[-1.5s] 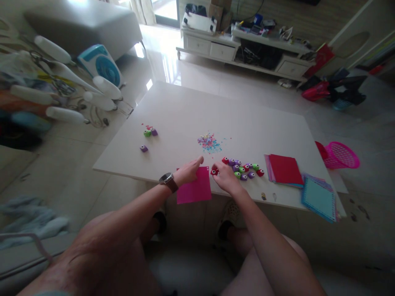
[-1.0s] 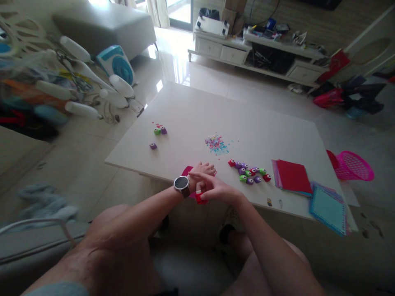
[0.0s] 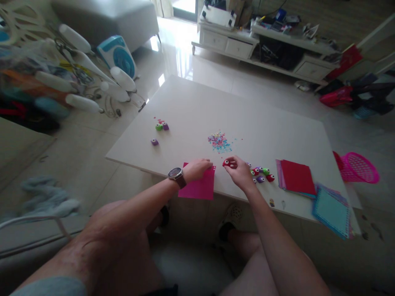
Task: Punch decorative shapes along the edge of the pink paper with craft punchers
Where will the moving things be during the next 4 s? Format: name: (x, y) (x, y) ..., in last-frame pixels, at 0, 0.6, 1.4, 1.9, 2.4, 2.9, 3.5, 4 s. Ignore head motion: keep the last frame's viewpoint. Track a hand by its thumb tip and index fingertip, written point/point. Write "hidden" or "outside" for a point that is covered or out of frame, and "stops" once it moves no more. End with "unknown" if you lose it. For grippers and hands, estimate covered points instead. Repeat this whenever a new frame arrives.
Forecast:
red craft puncher: (226, 164) (221, 171) stops
right hand: (222, 166)/(224, 162) (221, 174)/(219, 172) (221, 174)/(221, 173) (222, 173)/(222, 173) (223, 174)/(222, 173) (221, 174)/(221, 174) (220, 174)/(217, 173) (221, 173)/(217, 172)

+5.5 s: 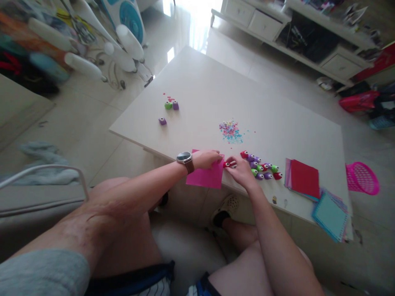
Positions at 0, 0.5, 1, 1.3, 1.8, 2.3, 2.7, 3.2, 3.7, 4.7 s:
red craft puncher: (226, 164) (225, 164) (224, 161) (224, 162) (225, 161) (225, 162) (224, 162) (233, 161) (244, 167) hidden
left hand: (211, 164)/(217, 165) (212, 164)/(217, 165) (211, 165)/(215, 166) (210, 165)/(215, 166) (223, 161)/(216, 165) (224, 161)/(216, 161) (222, 160)/(216, 162) (211, 166)/(214, 164) (211, 166)/(215, 164) (216, 168)/(215, 170)
right hand: (226, 167)/(225, 166) (225, 167)/(224, 166) (223, 163)/(225, 163) (223, 162)/(225, 163) (221, 160)/(228, 161) (222, 163)/(226, 163) (222, 163)/(226, 165) (233, 163)/(229, 159) (246, 168)/(240, 165) (234, 167)/(230, 164)

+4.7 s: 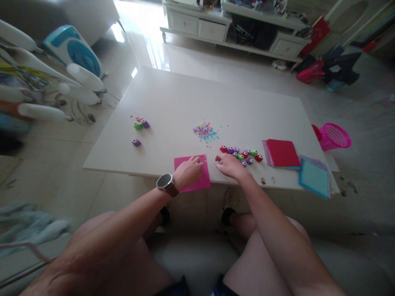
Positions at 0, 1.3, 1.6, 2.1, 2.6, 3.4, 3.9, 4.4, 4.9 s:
purple craft puncher: (136, 143) (184, 147) (205, 152) (211, 156) (212, 156) (214, 158) (212, 162) stops
left hand: (200, 170)/(201, 172) (180, 151)/(189, 140) (202, 157)/(211, 139) (199, 142)/(196, 155) (202, 145)/(194, 161) (193, 161)/(198, 152) (192, 165)/(198, 162) stops
right hand: (218, 163)/(214, 161) (207, 165)/(203, 162) (208, 159)/(200, 151) (212, 158)/(205, 152) (215, 159)/(208, 158) (218, 162)/(211, 160) stops

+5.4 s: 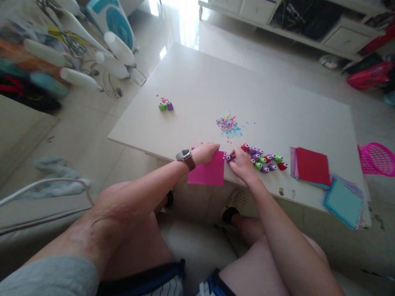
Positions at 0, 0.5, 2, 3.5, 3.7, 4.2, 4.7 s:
left hand: (210, 158)/(216, 154) (210, 158)/(216, 154) (210, 158)/(218, 154) (212, 159)/(216, 160) (213, 159)/(216, 160) (214, 160)/(217, 160) (226, 159)/(216, 158)

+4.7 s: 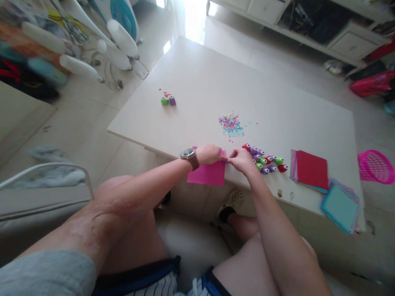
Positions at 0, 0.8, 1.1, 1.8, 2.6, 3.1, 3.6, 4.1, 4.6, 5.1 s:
pink paper sheet: (207, 167) (207, 166) (207, 166) (207, 166) (206, 167) (206, 167) (208, 163) (207, 163) (208, 163) (208, 156)
purple craft puncher: (227, 160) (229, 160) (232, 159) (243, 160) hidden hidden hidden (262, 164) stops
left hand: (227, 158)/(217, 157) (225, 158)/(218, 156) (221, 154)/(217, 157) (214, 161)/(215, 158) (213, 162)/(215, 159) (213, 162)/(213, 158) (214, 156)/(216, 156) (212, 157)/(215, 157) (209, 164)/(219, 157) (207, 164)/(218, 156)
right hand: (224, 160)/(229, 160) (223, 160)/(227, 161) (230, 157)/(233, 158) (244, 163)/(239, 160) (236, 157)/(229, 152) (239, 152)/(232, 146) (235, 160)/(235, 158) (231, 154)/(230, 146) (235, 157)/(235, 152) (241, 163)/(241, 165)

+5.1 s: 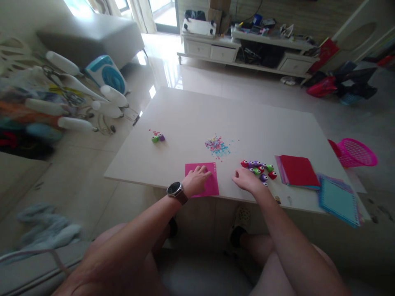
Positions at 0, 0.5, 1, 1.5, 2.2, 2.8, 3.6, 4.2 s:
green craft puncher: (155, 139) (155, 139) (156, 141) (171, 157) (216, 172) (222, 180) stops
left hand: (203, 187)/(211, 177) (178, 151)/(171, 138) (164, 150)/(158, 140) (170, 162)/(174, 156) (214, 176)/(220, 161) (215, 170)/(209, 178) (205, 177)/(211, 177) (205, 177)/(212, 176)
right hand: (235, 178)/(235, 180) (228, 177)/(228, 179) (228, 174)/(227, 176) (226, 176)/(225, 177) (216, 177)/(208, 169) (224, 182)/(216, 178) (223, 184)/(215, 179) (224, 184)/(217, 181)

